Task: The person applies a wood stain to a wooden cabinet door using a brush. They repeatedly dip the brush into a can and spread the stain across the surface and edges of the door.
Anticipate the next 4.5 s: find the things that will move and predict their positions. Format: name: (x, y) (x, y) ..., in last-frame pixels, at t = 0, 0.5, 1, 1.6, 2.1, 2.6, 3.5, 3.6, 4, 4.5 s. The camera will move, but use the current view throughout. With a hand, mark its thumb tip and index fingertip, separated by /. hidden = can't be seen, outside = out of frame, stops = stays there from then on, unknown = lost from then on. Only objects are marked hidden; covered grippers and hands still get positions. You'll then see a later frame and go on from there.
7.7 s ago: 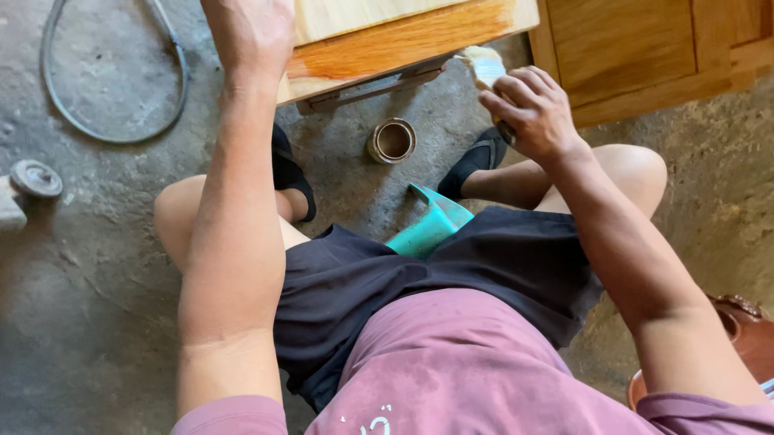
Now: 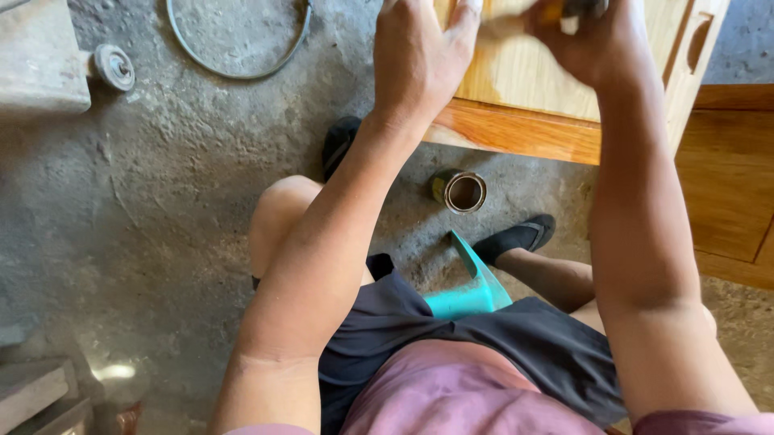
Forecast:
paintbrush with yellow handle: (542, 14) (619, 3) outside (477, 220) (485, 218) (534, 231) outside outside outside (768, 247)
partly stained cabinet door with recessed handle: (556, 66) (556, 66) (556, 66) (556, 66) (556, 66) (556, 66) (616, 82) (609, 87) (616, 136) (584, 93)
left hand: outside outside (482, 1)/outside (485, 73)/(471, 82) unknown

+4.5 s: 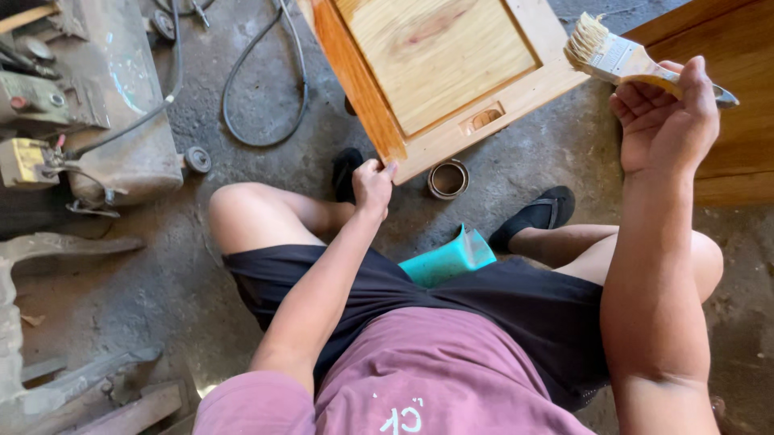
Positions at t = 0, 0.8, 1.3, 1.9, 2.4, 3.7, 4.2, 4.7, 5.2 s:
paintbrush with yellow handle: (641, 68) (584, 79) (539, 80) (514, 60) (442, 63) (419, 162) (435, 151) (403, 132) (456, 102)
partly stained cabinet door with recessed handle: (426, 39) (429, 46) (419, 67) stops
left hand: (395, 163)/(392, 171) (377, 159)/(363, 156) (346, 88)/(322, 67) (336, 63)/(321, 55) (335, 63)/(323, 59) (367, 84)/(354, 75) stops
right hand: (702, 71)/(665, 77) (622, 63)/(597, 70) (535, 74)/(538, 67) (503, 57)/(495, 59) (434, 62)/(432, 59) (409, 163)/(412, 159) (428, 149)/(429, 146) (423, 138)/(410, 130) (469, 111)/(459, 102)

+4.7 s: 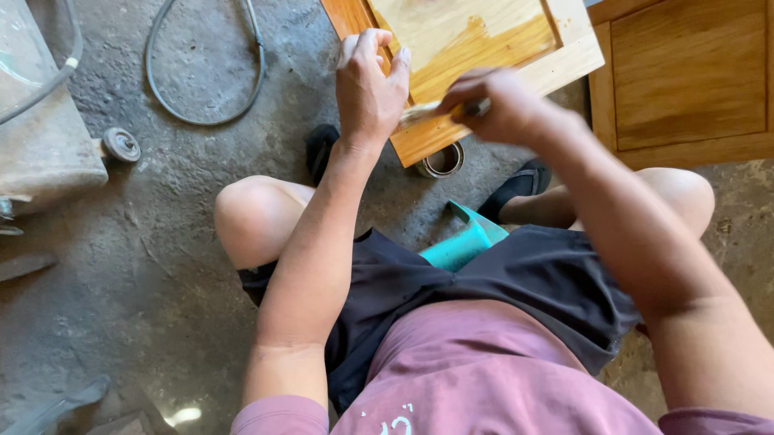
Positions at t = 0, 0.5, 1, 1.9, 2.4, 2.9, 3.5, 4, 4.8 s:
paintbrush with yellow handle: (445, 109) (500, 70) (440, 105) (456, 59) outside outside (518, 172) (459, 153) (500, 151)
partly stained cabinet door with recessed handle: (460, 34) (460, 34) (460, 34) (460, 34) (460, 34) (460, 34) (460, 34) (472, 52) (465, 50)
left hand: (405, 50)/(388, 37) (408, 51)/(391, 38) (397, 43)/(382, 34) (401, 47)/(386, 35) (467, 97)/(444, 63) (489, 114)/(468, 81) (392, 120)/(361, 104) (403, 100)/(396, 119) unknown
right hand: (469, 116)/(455, 107) (515, 81)/(505, 70) (434, 115)/(443, 109) (468, 55)/(470, 60) outside outside (511, 172)/(513, 166) (448, 152)/(456, 145) (507, 147)/(508, 145)

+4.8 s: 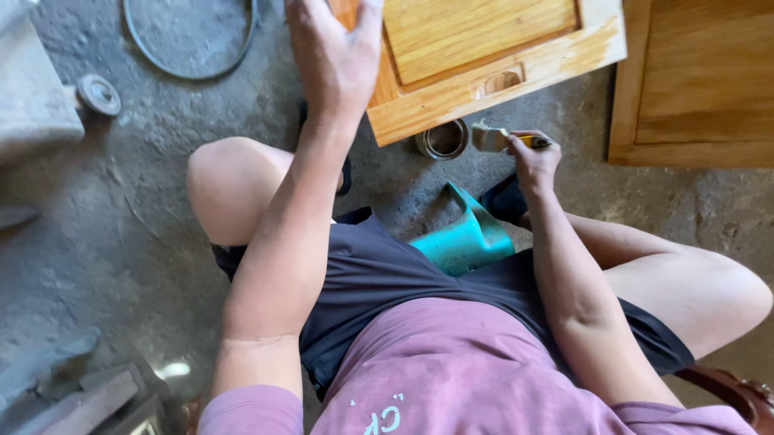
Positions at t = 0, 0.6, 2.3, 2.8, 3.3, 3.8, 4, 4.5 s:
paintbrush with yellow handle: (508, 140) (609, 97) (413, 187) (605, 138) (481, 171) (500, 172) (587, 129) (677, 96)
right hand: (515, 136)/(517, 135) (603, 100)/(608, 92) (434, 223)/(417, 203) (588, 143)/(592, 137) (484, 184)/(484, 178) (512, 189)/(507, 174) (572, 138)/(577, 130) (661, 97)/(673, 93)

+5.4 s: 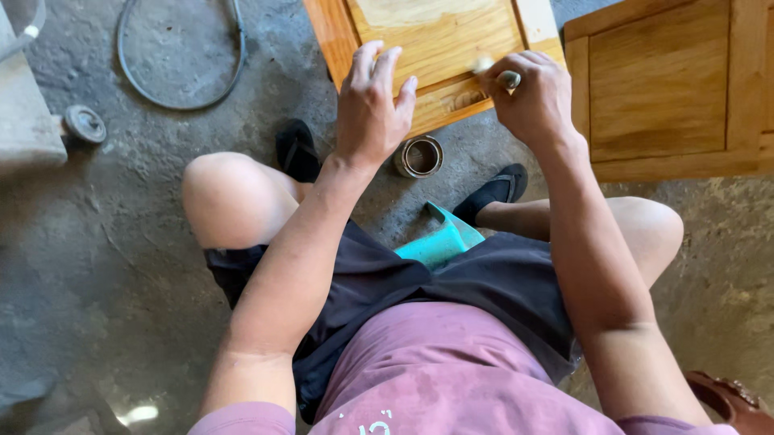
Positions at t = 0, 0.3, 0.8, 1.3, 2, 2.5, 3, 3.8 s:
paintbrush with yellow handle: (498, 77) (519, 41) (479, 67) (478, 82) (598, 11) (431, 6) outside outside
left hand: (412, 77)/(395, 46) (412, 72)/(392, 43) (408, 69)/(386, 39) (401, 71)/(379, 40) (432, 133)/(424, 105) outside outside outside
right hand: (497, 72)/(500, 68) (495, 52)/(500, 36) (479, 81)/(480, 68) (462, 89)/(472, 81) (587, 18)/(593, 13) (437, 3)/outside outside outside

